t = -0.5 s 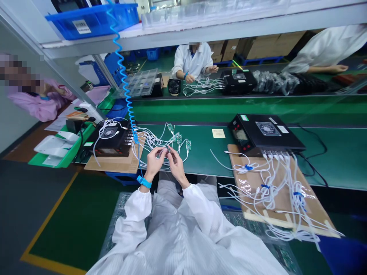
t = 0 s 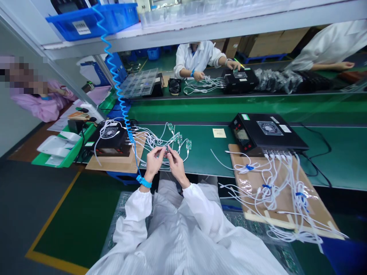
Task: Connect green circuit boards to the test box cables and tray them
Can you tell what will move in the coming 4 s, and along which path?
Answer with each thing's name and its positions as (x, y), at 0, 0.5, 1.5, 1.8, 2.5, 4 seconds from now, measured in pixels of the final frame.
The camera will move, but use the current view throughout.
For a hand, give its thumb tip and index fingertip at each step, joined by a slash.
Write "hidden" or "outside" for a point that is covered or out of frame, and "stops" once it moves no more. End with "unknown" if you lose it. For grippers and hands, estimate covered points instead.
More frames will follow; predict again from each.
white test cable: (155, 147) (154, 147) (154, 148) (159, 164) stops
left hand: (166, 149)/(166, 149) (165, 149)/(165, 149) (165, 148)/(165, 148) (145, 149)/(146, 155) (126, 151)/(127, 156) (129, 144)/(125, 140)
right hand: (168, 154)/(166, 145) (167, 154)/(164, 146) (166, 153)/(166, 146) (168, 148)/(170, 143) (193, 157)/(193, 154) (192, 159)/(193, 158)

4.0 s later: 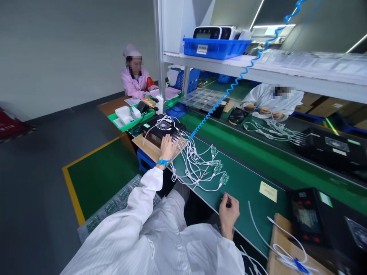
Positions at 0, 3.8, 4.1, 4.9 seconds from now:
clear plastic compartment tray: (114, 209) (118, 205) (126, 219) (140, 190)
left hand: (175, 142)/(173, 137) (175, 148)/(174, 148) (164, 159)/(164, 155) (129, 160)/(124, 156)
right hand: (226, 195)/(225, 194) (152, 199)/(155, 200) (151, 202)/(153, 201) (194, 193)/(192, 189)

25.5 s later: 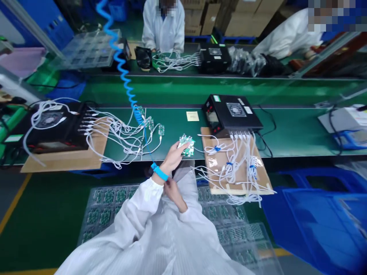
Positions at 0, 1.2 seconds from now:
bunch of green circuit boards: (186, 145) (178, 144)
left hand: (191, 142)/(191, 140) (185, 143)/(183, 142)
right hand: (168, 173)/(165, 178) (203, 134)/(201, 132)

